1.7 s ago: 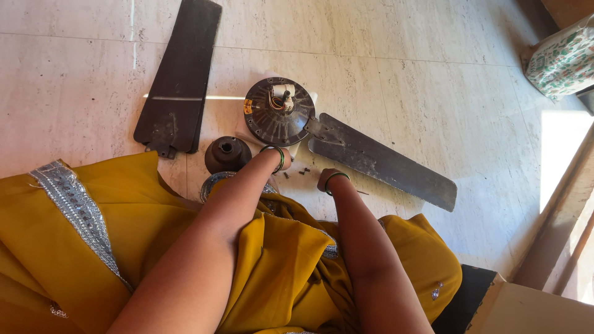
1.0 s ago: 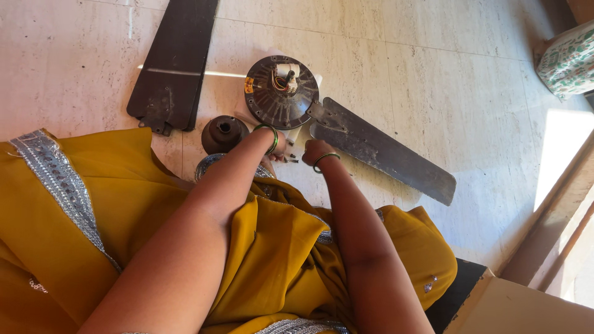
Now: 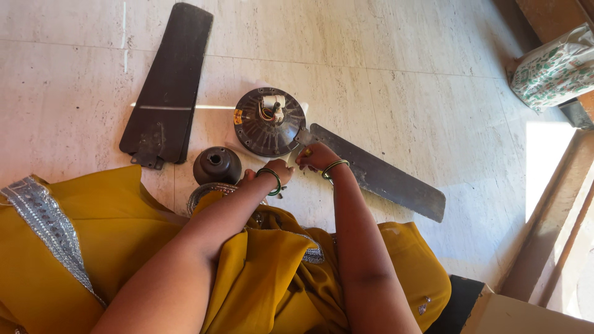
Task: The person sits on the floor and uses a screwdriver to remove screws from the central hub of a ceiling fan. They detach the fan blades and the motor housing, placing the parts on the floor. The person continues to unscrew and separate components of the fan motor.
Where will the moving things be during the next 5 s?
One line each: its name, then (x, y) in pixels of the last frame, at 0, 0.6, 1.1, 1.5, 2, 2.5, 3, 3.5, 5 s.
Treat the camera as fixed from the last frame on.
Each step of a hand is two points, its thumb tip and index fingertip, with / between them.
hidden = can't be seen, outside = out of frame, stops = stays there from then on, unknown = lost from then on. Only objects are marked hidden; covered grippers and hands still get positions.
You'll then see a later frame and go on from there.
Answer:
dark brown fan blade: (376, 173) (376, 169) (375, 152) (375, 155) (378, 170) (377, 183) (368, 187) (372, 183) (374, 174)
yellow-handled screwdriver: (325, 174) (326, 159) (325, 158) (312, 144) (306, 139) (302, 140) hidden hidden hidden
left hand: (295, 168)/(285, 173) (305, 161)/(305, 169) (312, 165)/(314, 171) (310, 162)/(310, 170) (303, 160)/(304, 167) (298, 159)/(299, 168) (297, 161)/(297, 169) (300, 158)/(299, 168) (299, 148)/(297, 147)
right hand: (300, 164)/(299, 164) (312, 144)/(312, 141) (313, 142)/(312, 138) (305, 145)/(305, 141) (302, 141)/(300, 138) (300, 140)/(298, 139) (299, 141)/(300, 138) stops

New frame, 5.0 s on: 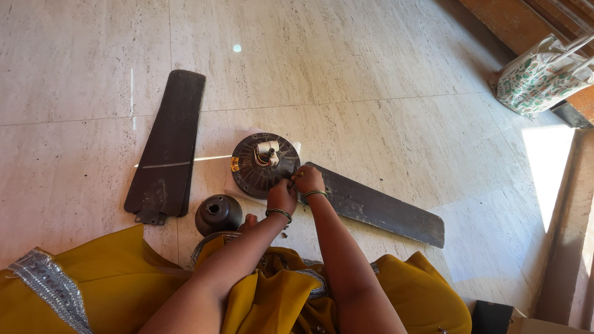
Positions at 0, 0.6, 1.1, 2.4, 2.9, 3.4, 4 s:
yellow-handled screwdriver: hidden hidden hidden hidden (317, 170) (307, 162) (299, 163)
right hand: (293, 178)/(296, 174) (292, 177)/(295, 175) (293, 175)/(294, 174) (292, 177)/(294, 175) (315, 155)/(316, 149) (302, 153)/(315, 151) (293, 157)/(304, 153)

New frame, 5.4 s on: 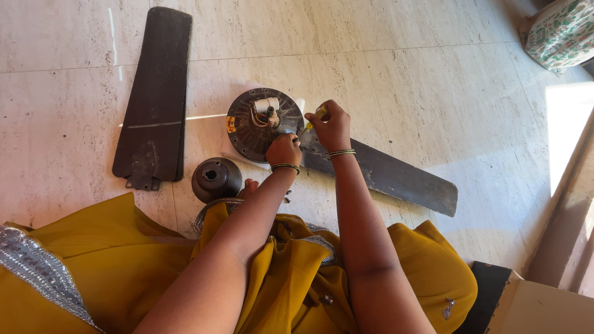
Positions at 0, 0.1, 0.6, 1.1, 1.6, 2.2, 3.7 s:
yellow-handled screwdriver: (311, 123) (309, 124) (309, 124) (304, 124) (299, 131) (308, 124) (302, 139)
left hand: (297, 142)/(295, 137) (297, 142)/(296, 137) (297, 141)/(296, 136) (297, 141)/(297, 136) (299, 141)/(296, 136) (298, 142)/(296, 137) (299, 160)/(290, 156)
right hand: (306, 115)/(320, 113) (305, 118)/(317, 114) (309, 117)/(314, 107) (305, 116)/(311, 108) (294, 118)/(305, 110) (309, 114)/(315, 105) (295, 141)/(295, 138)

